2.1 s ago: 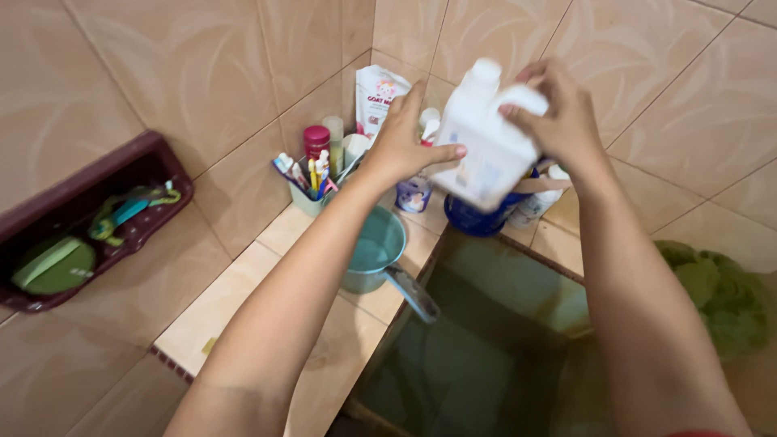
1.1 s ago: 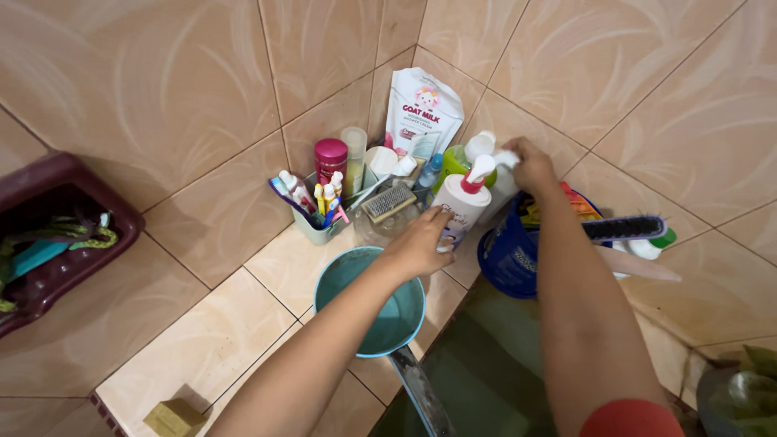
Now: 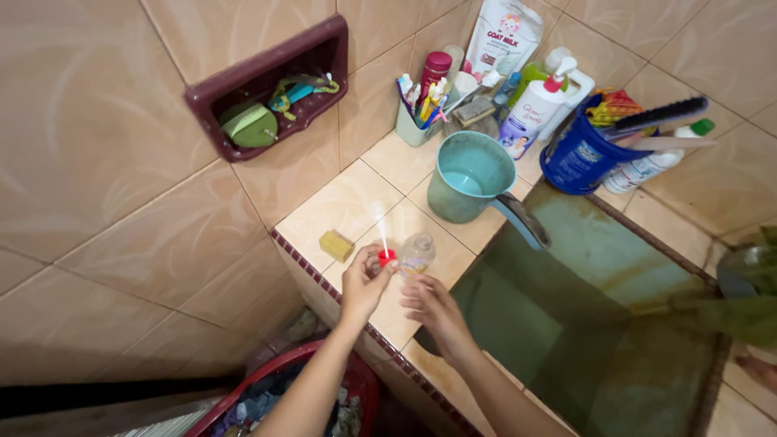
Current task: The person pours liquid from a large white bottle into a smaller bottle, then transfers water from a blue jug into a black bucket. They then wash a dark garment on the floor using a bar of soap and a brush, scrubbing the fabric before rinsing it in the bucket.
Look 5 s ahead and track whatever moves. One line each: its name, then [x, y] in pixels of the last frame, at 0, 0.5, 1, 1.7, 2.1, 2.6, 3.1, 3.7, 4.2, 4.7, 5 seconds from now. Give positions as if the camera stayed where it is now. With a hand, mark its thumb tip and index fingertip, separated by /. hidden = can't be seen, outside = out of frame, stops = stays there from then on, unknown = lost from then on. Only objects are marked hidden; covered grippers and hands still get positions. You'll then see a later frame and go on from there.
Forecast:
small clear bottle with colorful label: [416, 254] [411, 253] [415, 249] [414, 249] [420, 248] [416, 257] [418, 266] [420, 276] [414, 278] [430, 294] [464, 271]
red pump cap with tube: [386, 256] [493, 233] [465, 207] [468, 193] [445, 215] [452, 226] [454, 221] [457, 231] [443, 244] [458, 238] [508, 216]
left hand: [396, 265]/[389, 252] [420, 272]/[394, 229] [426, 264]/[425, 237] [423, 268]/[421, 245] [430, 261]/[435, 236] [432, 271]/[439, 246] [434, 282]/[434, 256] [441, 292]/[442, 266] [438, 289]/[426, 270] [455, 291]/[422, 250] [459, 296]/[441, 243]
right hand: [425, 290]/[417, 282] [489, 236]/[500, 220] [457, 220]/[468, 195] [458, 206]/[467, 182] [448, 224]/[440, 202] [446, 229]/[452, 215] [461, 192]/[469, 215] [441, 219]/[452, 225] [415, 232]/[427, 210] [440, 259]/[461, 216] [488, 226]/[513, 195]

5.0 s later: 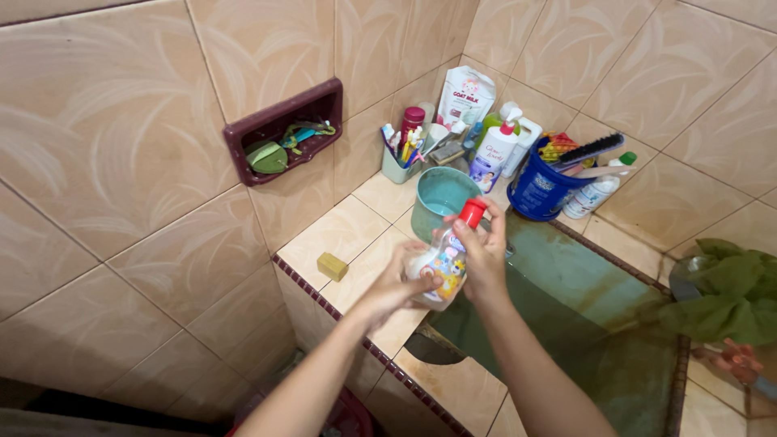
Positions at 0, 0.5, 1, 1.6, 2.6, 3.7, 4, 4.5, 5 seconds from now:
small clear bottle with colorful label: [443, 267] [450, 250] [481, 229] [441, 316] [390, 212] [375, 208] [389, 208] [377, 172] [380, 169]
red pump cap with tube: [471, 214] [478, 201] [523, 206] [459, 250] [435, 171] [411, 169] [392, 179] [383, 149] [385, 146]
yellow bar of soap: [331, 266] [331, 266] [331, 266] [331, 266] [331, 266] hidden hidden [334, 265] [373, 228]
left hand: [439, 281]/[423, 245] [461, 281]/[457, 267] [438, 278]/[425, 258] [387, 237]/[382, 230] [375, 227]/[359, 200] [377, 234]/[347, 207] [359, 252]/[345, 224] [331, 269]/[332, 260] [371, 239]/[372, 226]
right hand: [458, 225]/[475, 202] [464, 207]/[484, 193] [502, 202]/[531, 201] [496, 219]/[486, 221] [435, 175]/[427, 163] [396, 183]/[406, 153] [383, 190]/[387, 173] [379, 157]/[380, 136] [474, 175]/[480, 161]

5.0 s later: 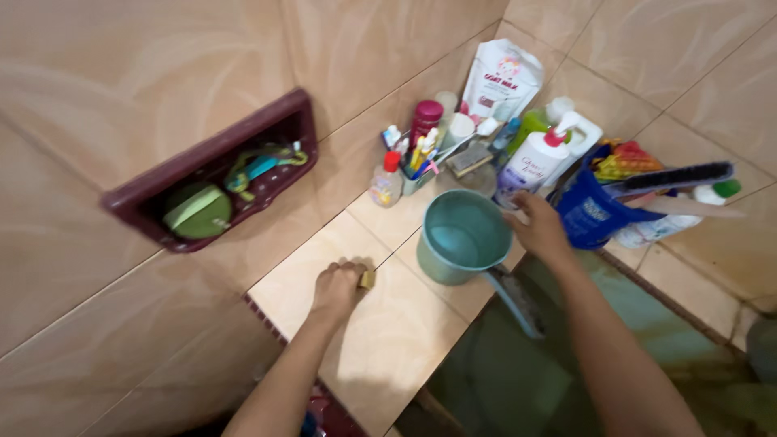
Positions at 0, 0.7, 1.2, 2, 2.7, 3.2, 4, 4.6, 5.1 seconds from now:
yellow bar of soap: [365, 279] [388, 276] [368, 286] [355, 303] [348, 314] [355, 341] [333, 281] hidden hidden
small rectangular scrub brush: [469, 158] [469, 158] [469, 158] [468, 172] [405, 314] [388, 338] [371, 290] hidden hidden
left hand: [363, 289]/[365, 272] [391, 286]/[389, 253] [358, 235]/[364, 230] [390, 285]/[390, 256] [361, 314]/[348, 317] [358, 373]/[327, 345] outside outside outside
right hand: [506, 215]/[516, 196] [486, 157]/[483, 156] [361, 234]/[358, 224] [469, 190]/[472, 159] [393, 345]/[411, 321] [386, 393]/[413, 361] outside outside outside

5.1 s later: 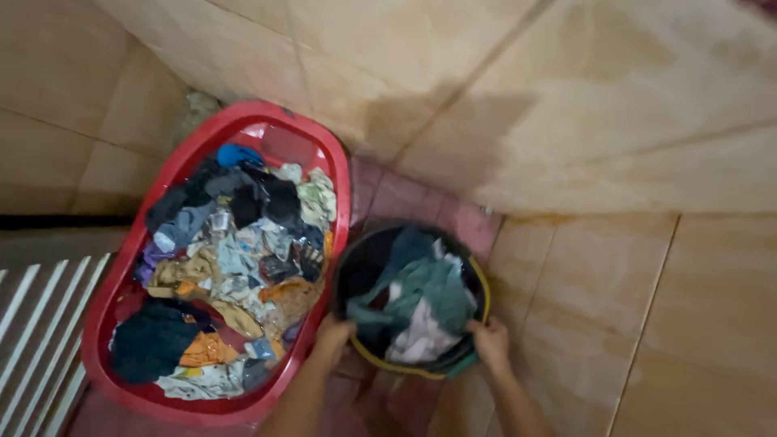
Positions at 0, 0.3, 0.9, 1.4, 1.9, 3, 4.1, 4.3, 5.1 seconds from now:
black bucket with yellow handle: [410, 300] [328, 310] [310, 313] [274, 309] [417, 250] [427, 294] hidden hidden hidden
bundle of teal, white and dark clothes: [410, 303] [323, 315] [168, 277] [137, 227] [187, 304] stops
left hand: [352, 327]/[347, 316] [263, 346]/[268, 331] [200, 317]/[194, 339] [97, 316]/[113, 332] [239, 236]/[240, 250] [373, 315]/[377, 284] outside outside outside
right hand: [472, 324]/[475, 323] [369, 306]/[376, 300] [372, 278]/[383, 273] [357, 263]/[335, 272] [496, 235]/[467, 248] [471, 324]/[477, 311] outside outside [520, 33]/[522, 29]

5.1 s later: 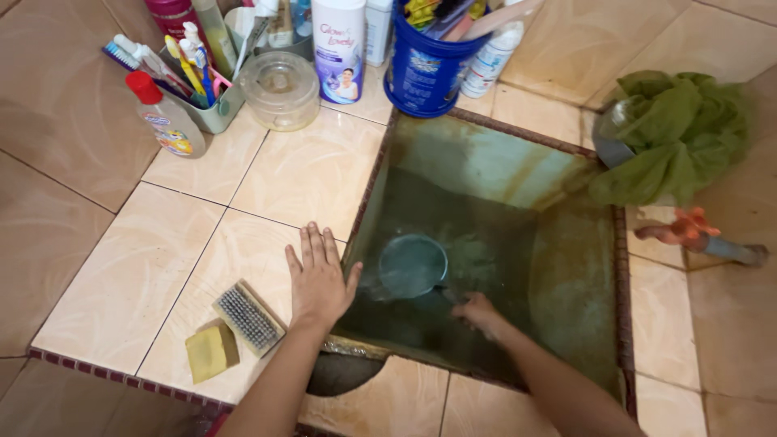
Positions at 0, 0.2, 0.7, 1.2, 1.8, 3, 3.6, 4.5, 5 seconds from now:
light blue water scoop jug: [412, 266] [431, 263] outside outside outside [497, 233] [456, 255] outside outside
left hand: [358, 264]/[323, 228] [353, 266]/[326, 231] outside/[408, 388] outside outside [426, 356]/[408, 325] [426, 344]/[410, 310] outside outside
right hand: [452, 312]/[455, 298] [479, 334]/[477, 321] outside outside outside [500, 275]/[503, 273] [502, 328]/[493, 307] outside outside

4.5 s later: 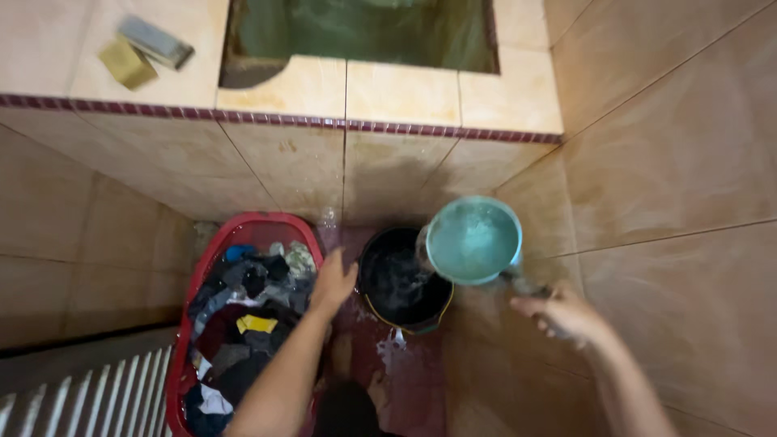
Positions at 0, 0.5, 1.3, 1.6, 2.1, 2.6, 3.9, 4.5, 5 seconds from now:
light blue water scoop jug: [474, 242] [444, 277] [430, 244] [488, 152] outside [345, 74] [393, 57] outside [358, 84]
black bucket with yellow handle: [404, 279] [407, 265] [366, 275] [374, 278] stops
left hand: [356, 261]/[342, 243] [374, 295]/[368, 293] [317, 241]/[298, 231] [290, 126]/[261, 103] [298, 80]/[271, 39] [303, 76]/[278, 35] [271, 124]/[244, 87] [319, 74]/[293, 45] [320, 57]/[299, 35]
right hand: [515, 304]/[531, 314] [451, 329]/[465, 325] [457, 318]/[454, 291] [473, 222]/[486, 202] [418, 1]/outside [382, 93]/[382, 90] [466, 137]/[464, 100] [433, 25]/[442, 2] [392, 104]/[393, 102]

